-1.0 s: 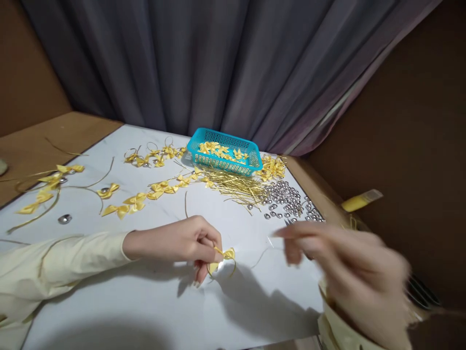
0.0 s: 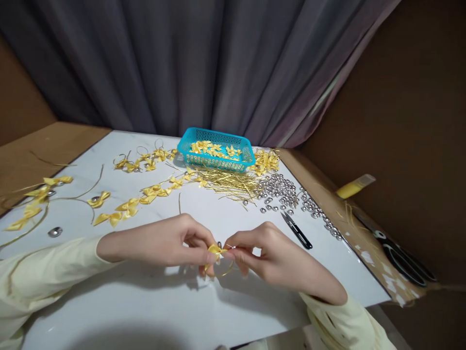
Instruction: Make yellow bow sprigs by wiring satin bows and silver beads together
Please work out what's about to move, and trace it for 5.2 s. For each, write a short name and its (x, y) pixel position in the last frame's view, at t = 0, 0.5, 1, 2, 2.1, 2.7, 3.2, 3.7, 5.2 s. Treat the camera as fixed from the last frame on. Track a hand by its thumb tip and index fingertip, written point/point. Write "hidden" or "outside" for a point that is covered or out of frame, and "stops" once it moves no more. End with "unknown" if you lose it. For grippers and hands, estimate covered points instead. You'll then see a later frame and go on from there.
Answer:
yellow satin bow with gold wire loop and silver bead: (216, 253) (222, 239) (223, 231) stops
needle with thin gold thread: (241, 254) (259, 243) hidden hidden hidden hidden hidden hidden hidden
left hand: (223, 259)/(217, 273) (225, 239)/(224, 260) (226, 232)/(231, 251) (222, 232)/(224, 252) (221, 231)/(222, 252) (223, 231)/(223, 250) (226, 230)/(232, 249) (223, 231)/(231, 243) (221, 230)/(219, 249)
right hand: (230, 254)/(230, 270) (259, 231)/(251, 229) (240, 253)/(228, 260) (232, 252)/(222, 270) (232, 252)/(222, 266) (230, 256)/(222, 272) (229, 261)/(219, 274) (226, 260)/(215, 265) (228, 259)/(219, 270)

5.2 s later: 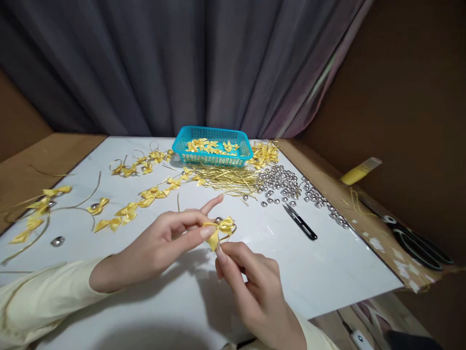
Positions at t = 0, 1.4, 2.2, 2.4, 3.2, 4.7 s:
yellow satin bow with gold wire loop and silver bead: (220, 229) (224, 233) (222, 228) (221, 227) (222, 231) (226, 236)
left hand: (215, 228)/(213, 248) (224, 235)/(223, 248) (220, 231)/(225, 243) (219, 232)/(224, 242) (217, 234)/(219, 250) (224, 236)/(232, 245)
right hand: (224, 257)/(216, 269) (246, 234)/(237, 238) (230, 249)/(224, 269) (228, 247)/(222, 266) (233, 253)/(223, 266) (233, 263)/(217, 260)

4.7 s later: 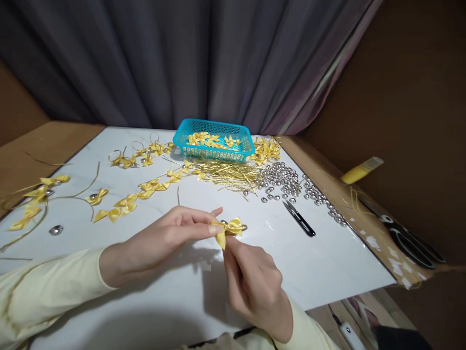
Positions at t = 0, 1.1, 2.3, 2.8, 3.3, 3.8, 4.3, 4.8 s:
yellow satin bow with gold wire loop and silver bead: (227, 229) (224, 233) (225, 226) (224, 230) (222, 237) (217, 249) (219, 246) (221, 249)
left hand: (225, 229)/(233, 237) (223, 232)/(225, 251) (222, 230)/(221, 247) (220, 232)/(217, 252) (219, 236)/(215, 255) (219, 249)/(215, 266) (223, 245)/(216, 264) (224, 252)/(223, 270)
right hand: (233, 255)/(217, 253) (233, 257)/(218, 255) (228, 244)/(217, 253) (226, 249)/(216, 259) (234, 229)/(244, 239) (226, 214)/(239, 229) (214, 233)/(242, 243) (221, 213)/(246, 239)

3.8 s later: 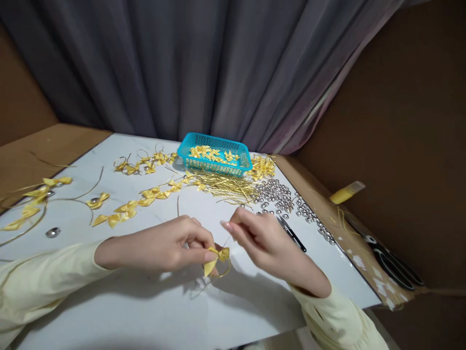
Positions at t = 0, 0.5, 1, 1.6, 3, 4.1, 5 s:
yellow satin bow with gold wire loop and silver bead: (217, 258) (220, 255) (221, 258) (219, 248) (224, 226) (225, 226) (223, 232)
needle with thin gold thread: (228, 238) hidden hidden (252, 216) (251, 224) (259, 221) (267, 250)
left hand: (220, 258)/(213, 275) (224, 254)/(215, 273) (225, 260)/(221, 279) (224, 245)/(222, 262) (220, 220)/(220, 237) (221, 223)/(218, 240) (221, 231)/(212, 252)
right hand: (228, 225)/(238, 239) (217, 242)/(240, 253) (223, 224)/(244, 249) (258, 189)/(276, 218) (251, 205)/(272, 234) (259, 198)/(281, 233) (269, 224)/(286, 265)

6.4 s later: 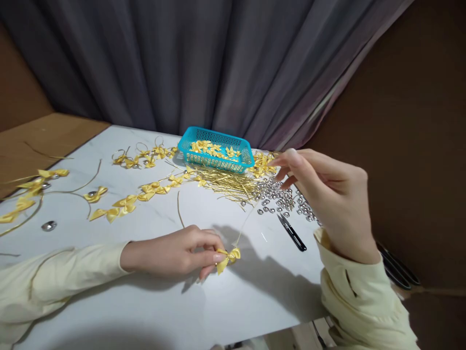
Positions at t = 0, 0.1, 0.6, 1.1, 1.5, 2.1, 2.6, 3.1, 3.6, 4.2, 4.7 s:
yellow satin bow with gold wire loop and silver bead: (229, 258) (228, 255) (226, 234) (228, 237) (228, 237) (228, 235) (225, 255) (230, 258) (230, 256) (230, 239) (227, 231)
left hand: (226, 256)/(211, 278) (227, 252)/(215, 273) (226, 238)/(224, 254) (223, 244)/(224, 260) (225, 247)/(226, 257) (225, 240)/(223, 254) (228, 256)/(227, 269) (230, 256)/(231, 274) (232, 259)/(229, 274) (227, 243)/(225, 254) (225, 236)/(220, 248)
right hand: (292, 156)/(276, 172) (312, 164)/(289, 181) (230, 288)/(226, 294) (227, 252)/(215, 258) (227, 254)/(215, 266) (228, 255)/(220, 258) (235, 250)/(232, 260) (239, 243)/(238, 255) (239, 242)/(236, 253) (221, 264)/(223, 260) (236, 253)/(234, 249)

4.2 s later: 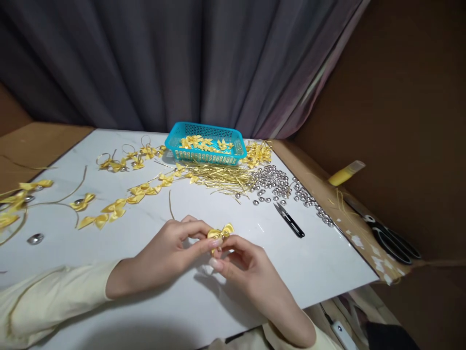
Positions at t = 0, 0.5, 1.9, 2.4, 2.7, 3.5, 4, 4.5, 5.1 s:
yellow satin bow with gold wire loop and silver bead: (220, 233) (216, 226) (216, 239) (216, 236) (215, 232) (212, 235) (211, 226) stops
left hand: (216, 238)/(215, 250) (214, 232)/(210, 244) (213, 243)/(206, 261) (211, 244)/(213, 258) (211, 241)/(210, 256) (204, 243)/(211, 252) (209, 231)/(210, 246) (213, 227)/(210, 243) (215, 230)/(209, 250)
right hand: (210, 260)/(214, 256) (224, 248)/(225, 244) (225, 253)/(225, 268) (233, 247)/(241, 268) (221, 282)/(236, 307) (230, 242)/(229, 258) (219, 261)/(216, 277) (209, 247)/(214, 244) (213, 242)/(213, 250)

